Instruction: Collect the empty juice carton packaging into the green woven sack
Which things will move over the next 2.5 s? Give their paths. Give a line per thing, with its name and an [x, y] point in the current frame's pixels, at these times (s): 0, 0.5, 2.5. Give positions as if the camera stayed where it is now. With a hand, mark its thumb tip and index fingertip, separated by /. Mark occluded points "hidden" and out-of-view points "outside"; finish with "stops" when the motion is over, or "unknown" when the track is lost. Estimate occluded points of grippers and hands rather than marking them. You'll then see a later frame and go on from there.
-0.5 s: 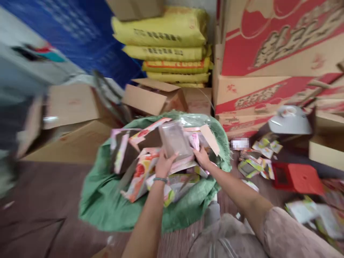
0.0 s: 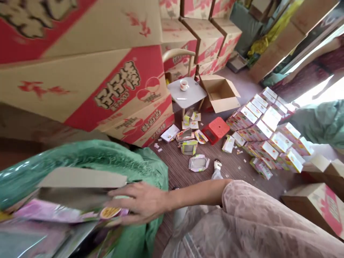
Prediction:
flat white and purple juice carton: [170, 133] [170, 133] [187, 132]
bunch of torn green and pink cartons: [189, 133] [189, 133] [189, 118]
right hand: [111, 226]/[106, 205] [212, 139]/[211, 140] [195, 119]/[196, 122]

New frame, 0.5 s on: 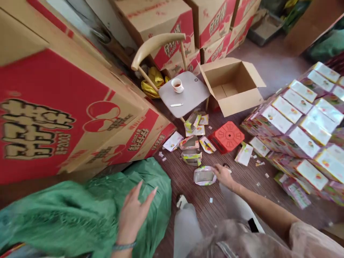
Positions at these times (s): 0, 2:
flat white and purple juice carton: [173, 141] [194, 138]
bunch of torn green and pink cartons: [192, 140] [196, 120]
left hand: [152, 188]/[139, 181] [195, 133]/[192, 132]
right hand: [212, 168]/[211, 168] [202, 122]/[204, 125]

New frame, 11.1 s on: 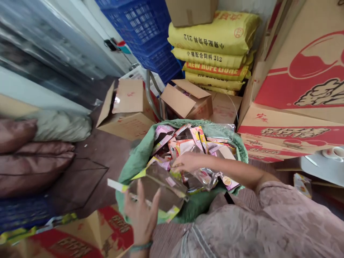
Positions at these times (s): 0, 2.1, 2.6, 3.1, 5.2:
right hand: [177, 167]/[175, 168] [224, 245]/[224, 241] unknown

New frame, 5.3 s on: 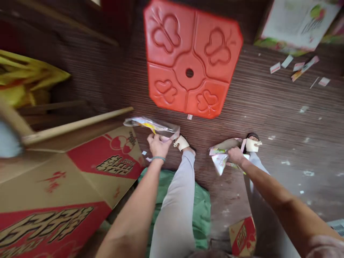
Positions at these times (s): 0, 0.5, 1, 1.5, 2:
yellow and pink windowed carton: [152, 128] [186, 189] outside outside outside
green and pink windowed carton: [227, 153] [307, 212] hidden hidden outside
white and green juice carton: [296, 25] [299, 152] outside hidden outside
left hand: [172, 138]/[164, 137] outside unknown
right hand: [227, 155]/[229, 156] outside unknown

